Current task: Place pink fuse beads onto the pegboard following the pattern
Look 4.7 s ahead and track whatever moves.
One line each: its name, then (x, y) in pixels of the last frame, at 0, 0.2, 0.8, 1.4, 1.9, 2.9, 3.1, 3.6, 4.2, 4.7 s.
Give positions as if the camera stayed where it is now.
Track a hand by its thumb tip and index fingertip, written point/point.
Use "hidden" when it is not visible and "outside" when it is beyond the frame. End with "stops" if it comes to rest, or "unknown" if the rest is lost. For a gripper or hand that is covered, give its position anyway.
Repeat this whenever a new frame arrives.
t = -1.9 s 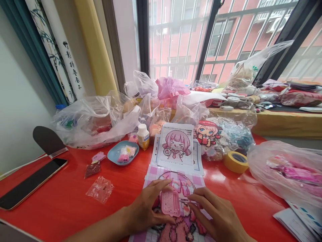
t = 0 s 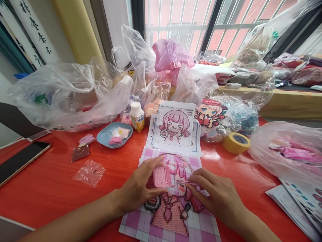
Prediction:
small pink bead tray: (162, 176) (162, 177) (162, 177) (163, 179) (165, 183) (161, 174) (161, 175) (162, 175) (163, 178) (165, 183)
pink tweezers: (187, 183) (187, 183) (187, 184) (186, 183) (184, 189) (187, 183) (187, 184) (187, 184) (187, 183) (184, 188)
left hand: (166, 192)/(164, 158) (167, 192)/(164, 157) (167, 192)/(164, 157) (168, 196)/(166, 160) (170, 205)/(169, 163) (166, 188)/(162, 156) (165, 188)/(162, 156) (166, 189)/(164, 156) (168, 193)/(165, 158) (170, 204)/(170, 164)
right hand: (190, 183)/(191, 183) (188, 183)/(189, 183) (188, 184)/(189, 184) (189, 184)/(189, 182) (186, 190)/(183, 187) (189, 182)/(190, 183) (189, 183)/(190, 184) (188, 184)/(189, 185) (189, 184)/(190, 182) (187, 191)/(182, 187)

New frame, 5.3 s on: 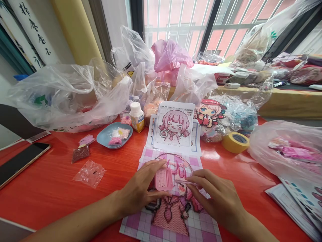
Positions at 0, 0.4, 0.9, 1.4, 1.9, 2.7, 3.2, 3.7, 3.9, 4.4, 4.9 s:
small pink bead tray: (164, 180) (160, 172) (160, 173) (161, 174) (161, 175) (164, 182) (164, 183) (165, 184) (165, 184) (162, 177) (162, 177)
left hand: (169, 197)/(167, 161) (166, 185)/(161, 155) (165, 186)/(161, 156) (166, 188)/(162, 157) (166, 189)/(163, 158) (170, 198)/(169, 162) (169, 199)/(168, 163) (171, 203)/(171, 165) (171, 203)/(172, 166) (167, 192)/(164, 159) (167, 191)/(164, 159)

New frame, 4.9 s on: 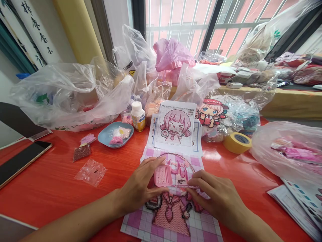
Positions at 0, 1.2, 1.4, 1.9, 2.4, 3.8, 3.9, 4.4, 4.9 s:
small pink bead tray: (163, 176) (164, 177) (165, 181) (167, 186) (169, 192) (163, 175) stops
pink tweezers: (188, 187) (188, 185) (186, 184) (185, 187) (184, 182) (187, 179) (187, 178) (188, 181) (188, 182)
left hand: (168, 190)/(166, 158) (169, 192)/(167, 159) (170, 198)/(171, 164) (173, 209)/(173, 165) (173, 217)/(175, 170) (168, 190)/(165, 158) stops
right hand: (190, 186)/(190, 186) (191, 185)/(190, 184) (191, 186)/(189, 182) (191, 189)/(183, 184) (191, 186)/(184, 179) (195, 182)/(190, 178) (195, 182)/(190, 178) (193, 183)/(191, 181) (192, 182)/(194, 183)

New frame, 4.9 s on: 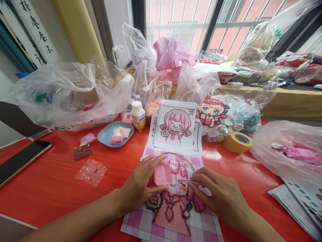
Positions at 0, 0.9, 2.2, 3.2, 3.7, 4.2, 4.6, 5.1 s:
small pink bead tray: (163, 175) (163, 175) (168, 186) (168, 186) (164, 176) stops
left hand: (169, 188)/(166, 157) (169, 189)/(167, 156) (173, 209)/(173, 166) (172, 206)/(172, 166) (169, 192)/(166, 158) stops
right hand: (192, 182)/(195, 183) (192, 183)/(192, 182) (193, 186)/(185, 180) (194, 184)/(188, 179) (192, 181)/(193, 181) stops

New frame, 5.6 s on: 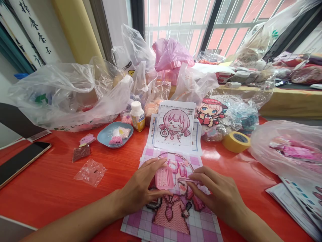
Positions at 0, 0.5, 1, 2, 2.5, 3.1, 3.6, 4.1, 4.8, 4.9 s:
small pink bead tray: (165, 178) (169, 190) (169, 190) (164, 177) (164, 177) (164, 178) (164, 178) (167, 184) (169, 190) (168, 189)
left hand: (170, 195)/(168, 159) (172, 214)/(174, 168) (173, 216)/(174, 170) (169, 194)/(166, 158) (169, 194)/(167, 159) (171, 195)/(167, 158) (171, 196)/(168, 159) (172, 206)/(172, 164) (173, 215)/(175, 170) (172, 211)/(174, 168)
right hand: (191, 180)/(191, 180) (191, 185)/(186, 179) (191, 185)/(185, 181) (191, 181)/(193, 182) (190, 180)/(193, 181) (191, 181)/(193, 182) (191, 180)/(192, 181) (190, 185)/(185, 181) stops

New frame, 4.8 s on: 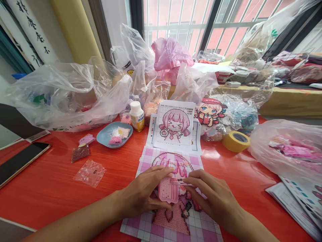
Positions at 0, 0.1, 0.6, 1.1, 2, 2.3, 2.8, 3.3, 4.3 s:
small pink bead tray: (169, 190) (168, 189) (163, 176) (162, 176) (164, 178) (166, 186) (168, 190) (163, 177) (162, 176)
left hand: (172, 216)/(174, 170) (171, 212)/(173, 169) (168, 191)/(165, 157) (168, 192)/(165, 158) (170, 196)/(167, 159) (172, 207)/(172, 166) (172, 215)/(174, 169) (169, 194)/(165, 157) (168, 191)/(164, 157)
right hand: (190, 186)/(185, 182) (191, 185)/(186, 181) (191, 181)/(192, 182) (190, 182)/(191, 182) (191, 183)/(190, 180) (191, 184)/(186, 180) (190, 187)/(183, 181) (194, 182)/(191, 179) (190, 182)/(192, 182)

